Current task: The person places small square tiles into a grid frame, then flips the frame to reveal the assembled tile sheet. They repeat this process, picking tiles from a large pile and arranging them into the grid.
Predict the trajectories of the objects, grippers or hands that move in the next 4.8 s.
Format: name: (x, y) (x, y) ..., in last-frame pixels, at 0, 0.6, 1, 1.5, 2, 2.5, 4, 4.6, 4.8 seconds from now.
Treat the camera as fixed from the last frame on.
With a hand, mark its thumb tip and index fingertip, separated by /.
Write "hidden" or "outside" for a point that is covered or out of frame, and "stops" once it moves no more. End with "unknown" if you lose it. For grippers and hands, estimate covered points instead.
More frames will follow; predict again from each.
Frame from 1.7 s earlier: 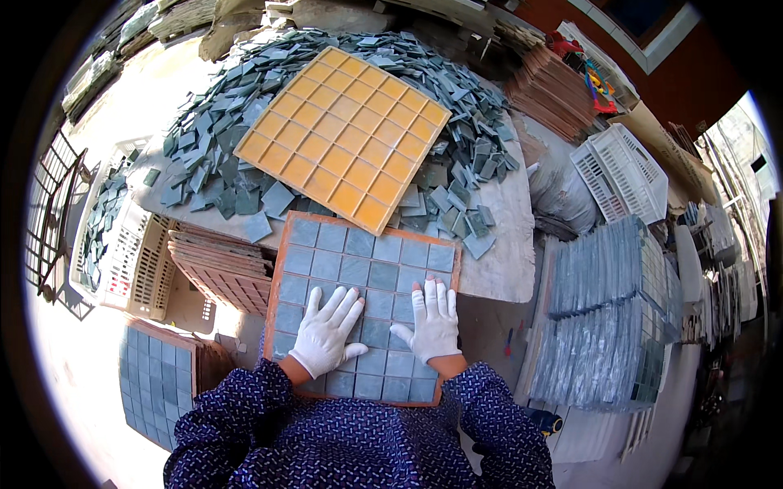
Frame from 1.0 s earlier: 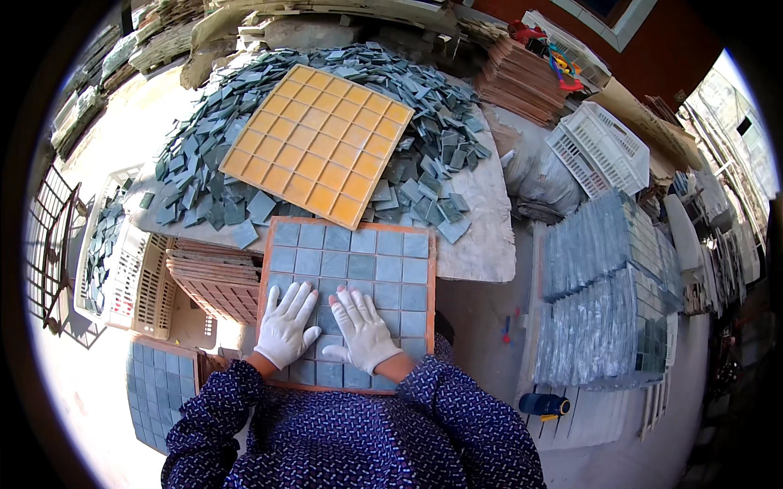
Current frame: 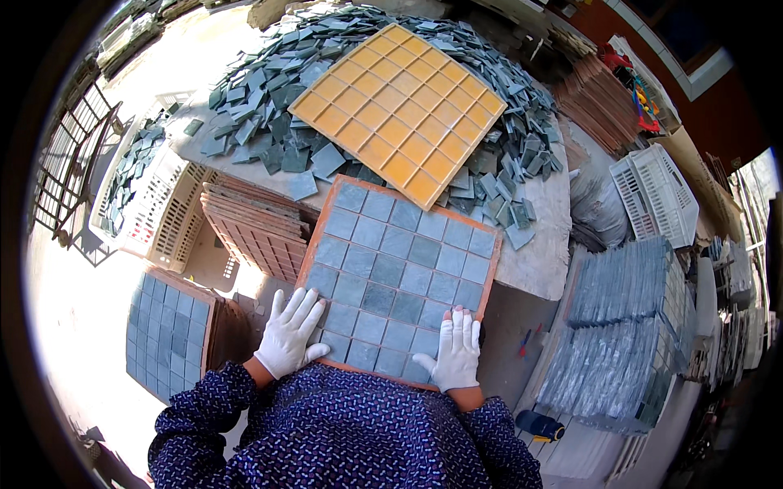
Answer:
left hand: (332, 350)/(319, 300) (312, 327)/(303, 285) (262, 288)/(278, 271) (327, 342)/(295, 282) (321, 338)/(289, 306) (302, 317)/(293, 307) (298, 335)/(302, 322) stops
right hand: (414, 353)/(448, 309) (381, 369)/(393, 324) (298, 345)/(288, 302) (479, 346)/(476, 339) (459, 346)/(458, 348) (468, 341)/(462, 339) (332, 341)/(335, 316) (319, 347)/(322, 315) (316, 346)/(319, 319)

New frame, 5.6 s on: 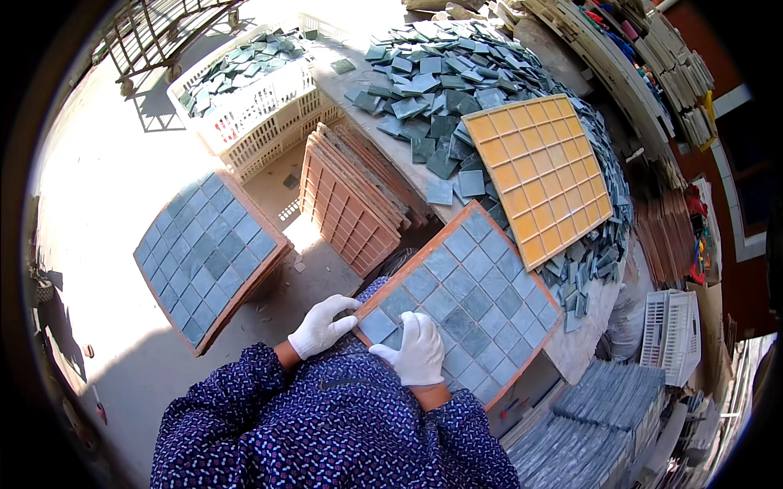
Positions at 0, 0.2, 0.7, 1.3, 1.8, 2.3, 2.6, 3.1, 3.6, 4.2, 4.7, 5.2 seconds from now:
red-brown grid frame filled with tiles: (460, 306) (459, 305) (462, 306) (461, 301) (466, 311) (459, 310) (461, 312) (413, 293) (207, 261) (210, 252) (210, 249) (200, 249)
left hand: (355, 321)/(357, 306) (356, 322)/(357, 306) (358, 323)/(358, 304) (363, 327)/(358, 295) (385, 343)/(388, 289) (412, 293)/(410, 243) (405, 270)/(397, 263) (309, 284)/(331, 298) (161, 316)/(173, 305) (160, 295)/(174, 289) (160, 287)/(163, 311) (156, 263)/(149, 279)
right hand: (373, 346)/(405, 316) (376, 350)/(404, 320) (372, 342)/(396, 317) (382, 334)/(404, 304) (463, 345)/(476, 333) (476, 389)/(492, 381) (480, 393)/(492, 384) (499, 370)/(512, 346) (439, 314)/(445, 298) (444, 331)/(456, 316) (440, 327)/(447, 316) (527, 251)/(511, 250)

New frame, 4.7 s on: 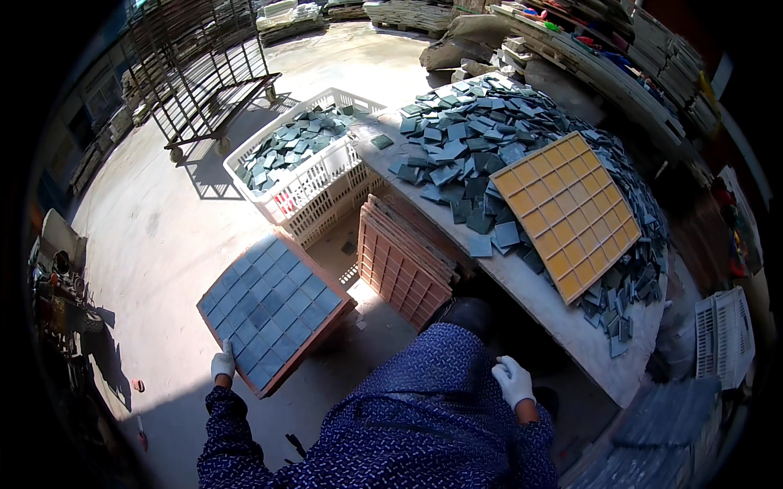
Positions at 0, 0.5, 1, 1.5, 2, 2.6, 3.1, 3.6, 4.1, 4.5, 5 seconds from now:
yellow grid frame: (568, 213) (559, 208) (573, 238) (512, 365) (509, 353) stops
left hand: (226, 339)/(226, 361) (223, 318)/(215, 332) (367, 256)/(396, 268) (435, 366)/(439, 360) (485, 241)/(494, 205) (566, 219)/(563, 191) (582, 244)/(581, 214) (594, 251)/(594, 229) (553, 358)/(567, 330) (504, 352)/(514, 330) (539, 303)/(551, 281)
right hand: (493, 368)/(499, 358) (566, 286)/(553, 289) (599, 320)/(597, 313) (531, 449)/(527, 436) (599, 341)/(615, 331) (591, 259)/(612, 248) (592, 254)/(605, 251) (586, 255)/(594, 249) (538, 349)/(561, 327) (518, 402)/(527, 379) (579, 326)/(596, 315)

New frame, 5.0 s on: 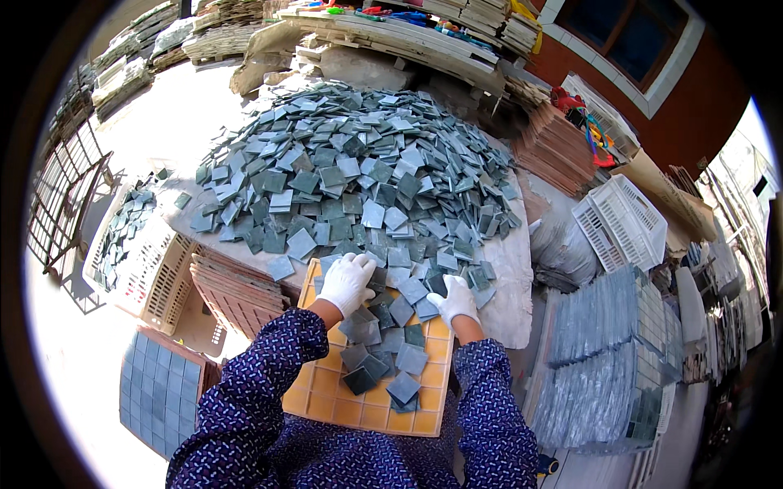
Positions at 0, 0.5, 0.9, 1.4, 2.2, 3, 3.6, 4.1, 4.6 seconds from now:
dark green square tile: (438, 289) (438, 412) (435, 397) (431, 408) (444, 409) (438, 407) (436, 425) (430, 426) (423, 423)
dark gray square tile: (365, 271) (299, 373) (365, 277) hidden hidden hidden hidden hidden hidden
dark slate square tile: hidden hidden hidden hidden hidden (361, 364) (301, 374) (283, 393) (292, 400)
left hand: (369, 294)/(371, 268) (301, 388)/(294, 358) (370, 287)/(367, 256) (394, 361)/(413, 338) (387, 405)/(408, 387) (356, 371)/(370, 340) (301, 350)/(307, 366) (290, 410)/(285, 378) (295, 415)/(300, 389)
right hand: (428, 295)/(445, 276) (430, 424)/(444, 400) (430, 408)/(445, 386) (426, 421)/(442, 398) (439, 421)/(460, 395) (433, 420)/(452, 397) (431, 437)/(447, 413) (426, 437)/(434, 415) (419, 433)/(424, 413)

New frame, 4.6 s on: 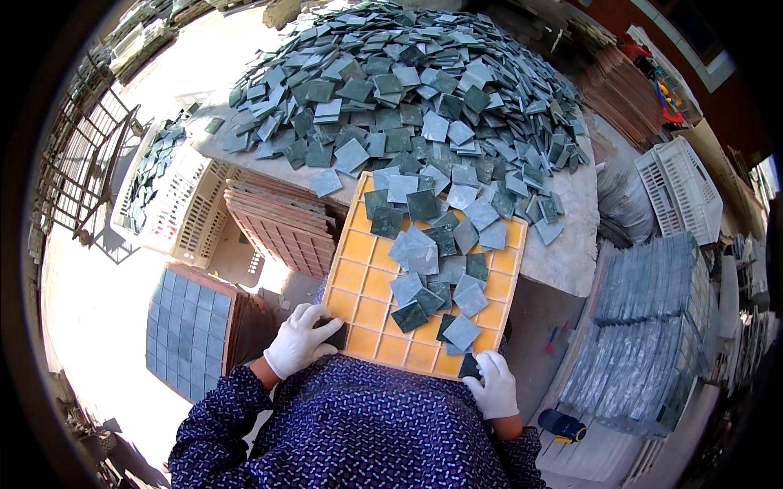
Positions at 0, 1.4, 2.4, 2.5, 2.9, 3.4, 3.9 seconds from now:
dark green square tile: (410, 317) (357, 342) (364, 342) stops
gray-green square tile: (427, 301) (419, 355) (394, 351) stops
blue-gray square tile: (461, 333) (461, 333) (461, 333) (462, 329) (457, 349) (450, 374) (450, 368)
dark gray square tile: hidden (446, 326) (446, 326) (446, 326) (451, 328) (400, 287) (384, 290)
left hand: (333, 351)/(341, 321) (353, 357)/(361, 327) (389, 360)/(396, 341) (411, 361)/(421, 336) (439, 344)/(450, 312) (395, 310)/(403, 272) (443, 351)/(456, 328)
right hand: (466, 379)/(475, 356) (426, 349)/(426, 341) (459, 341)/(476, 314) (459, 341)/(473, 315) (499, 326)/(499, 322) (455, 366)/(457, 360) (445, 381)/(454, 362)

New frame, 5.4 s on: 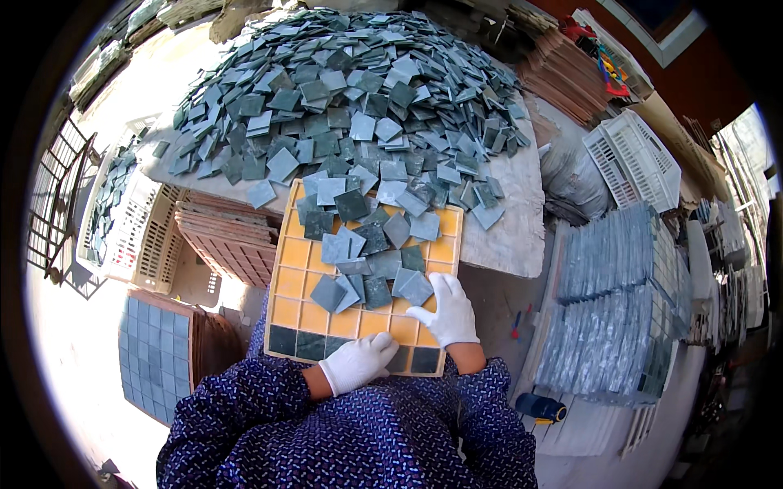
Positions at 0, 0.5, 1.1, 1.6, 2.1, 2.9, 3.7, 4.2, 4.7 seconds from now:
dark gray square tile: (328, 293) (327, 287) (347, 293) (334, 290) (320, 286) (320, 286) (320, 286) (328, 286) (349, 293)
gray-green square tile: (416, 290) (407, 328) (373, 356) stops
dark green square tile: (377, 292) (377, 292) (377, 292) (382, 294) (434, 318) (432, 333) (431, 334) (431, 334) hidden
blue-gray square tile: (346, 293) (346, 293) (346, 293) (358, 294) (371, 314) (402, 329) (404, 330) (405, 332) hidden
gray-green square tile: hidden (410, 286) (410, 286) (410, 286) (410, 286) (410, 286) (410, 286) (414, 284) (382, 319)
left hand: (386, 376)/(393, 346) (365, 317)/(368, 290) (351, 318)/(345, 277) (350, 309)/(361, 280) (363, 326)/(373, 296) (393, 341)/(403, 311) (392, 342)/(400, 321) (338, 307)/(337, 270) (349, 304)/(354, 273)
right hand: (414, 308)/(433, 272) (420, 325)/(417, 312) (384, 339)/(389, 313) (386, 312)/(392, 285) (441, 314)/(445, 304) (433, 344)/(439, 329) (434, 340)/(469, 302) (412, 296)/(420, 266) (388, 315)/(385, 300)

